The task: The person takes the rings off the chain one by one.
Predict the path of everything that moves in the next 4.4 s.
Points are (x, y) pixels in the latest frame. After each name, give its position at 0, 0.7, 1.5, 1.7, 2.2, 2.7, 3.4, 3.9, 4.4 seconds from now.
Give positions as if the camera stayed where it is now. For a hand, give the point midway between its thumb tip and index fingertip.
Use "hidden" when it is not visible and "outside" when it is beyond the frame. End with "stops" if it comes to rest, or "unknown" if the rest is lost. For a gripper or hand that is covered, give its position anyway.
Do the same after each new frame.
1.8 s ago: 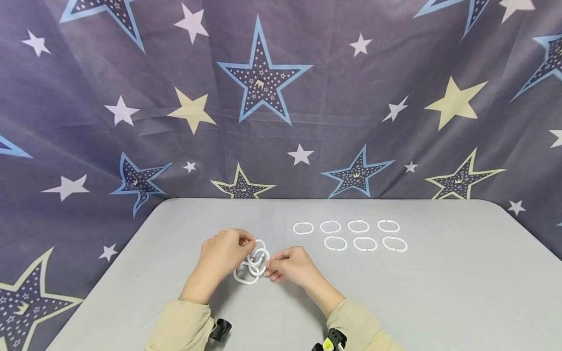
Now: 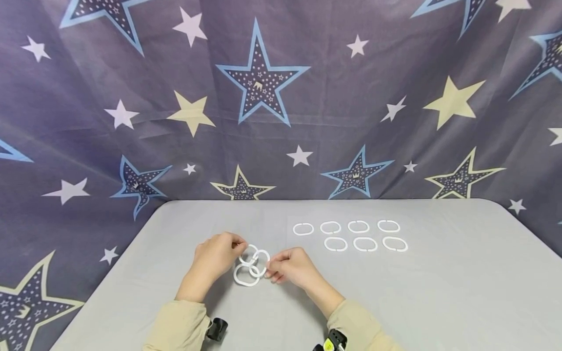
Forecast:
white plastic C-ring: (249, 254) (248, 255) (247, 255) (246, 255) (247, 255) (245, 252) (246, 244) (255, 238) (256, 232)
left hand: (241, 245) (241, 245) (238, 247) (237, 247) (238, 247) (236, 243) (239, 234) (246, 230) (247, 224)

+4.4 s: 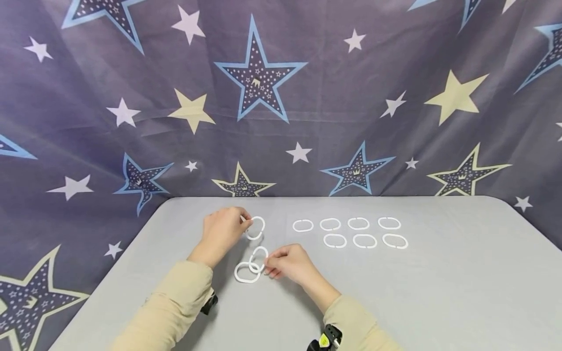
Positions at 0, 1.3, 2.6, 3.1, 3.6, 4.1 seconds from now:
white plastic C-ring: (255, 228) (267, 221) (283, 225) stops
left hand: (246, 220) (263, 214) (276, 215) (266, 215) (250, 225) (240, 232)

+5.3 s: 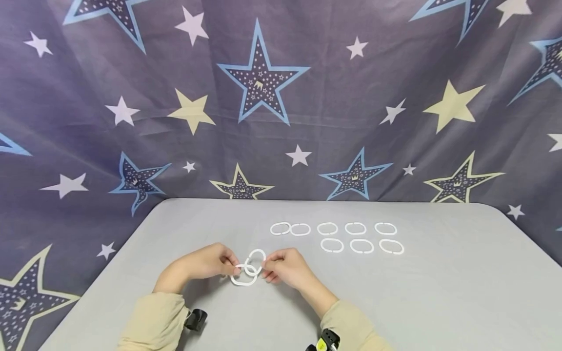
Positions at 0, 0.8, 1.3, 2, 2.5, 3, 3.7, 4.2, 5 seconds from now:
white plastic C-ring: (255, 262) (254, 266) (253, 264) (251, 262) (251, 259) (256, 256) (264, 254) (275, 250) (295, 243)
white plastic C-ring: (243, 275) (245, 266) (245, 266) (243, 265) stops
left hand: (235, 272) (237, 263) (238, 263) (237, 262) (234, 261) stops
right hand: (257, 266) (255, 267) (255, 265) (252, 264) (253, 261) (258, 257) (265, 251) (274, 244) (293, 235)

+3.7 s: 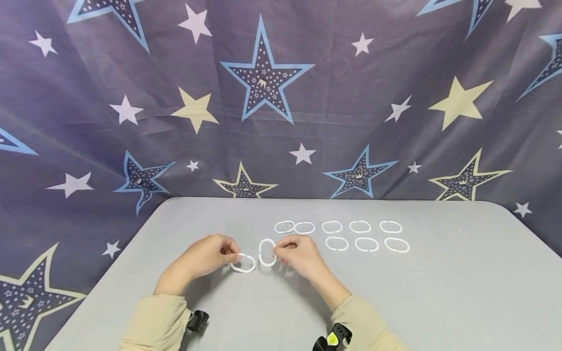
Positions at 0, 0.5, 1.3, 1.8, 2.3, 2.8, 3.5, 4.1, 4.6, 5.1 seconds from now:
white plastic C-ring: (268, 253) (279, 249) (299, 241) (307, 241) (311, 241) (310, 245) stops
white plastic C-ring: (243, 262) (245, 263) (244, 262) (244, 263) (244, 262) (244, 263) (250, 262) (264, 254) (275, 250) (282, 243)
left hand: (235, 258) (237, 258) (236, 257) (236, 258) (236, 258) (236, 258) (243, 255) (253, 249) (265, 244) (273, 237)
right hand: (270, 250) (278, 243) (297, 234) (304, 232) (309, 235) (311, 237) (309, 238) (308, 234) (309, 229) (308, 229)

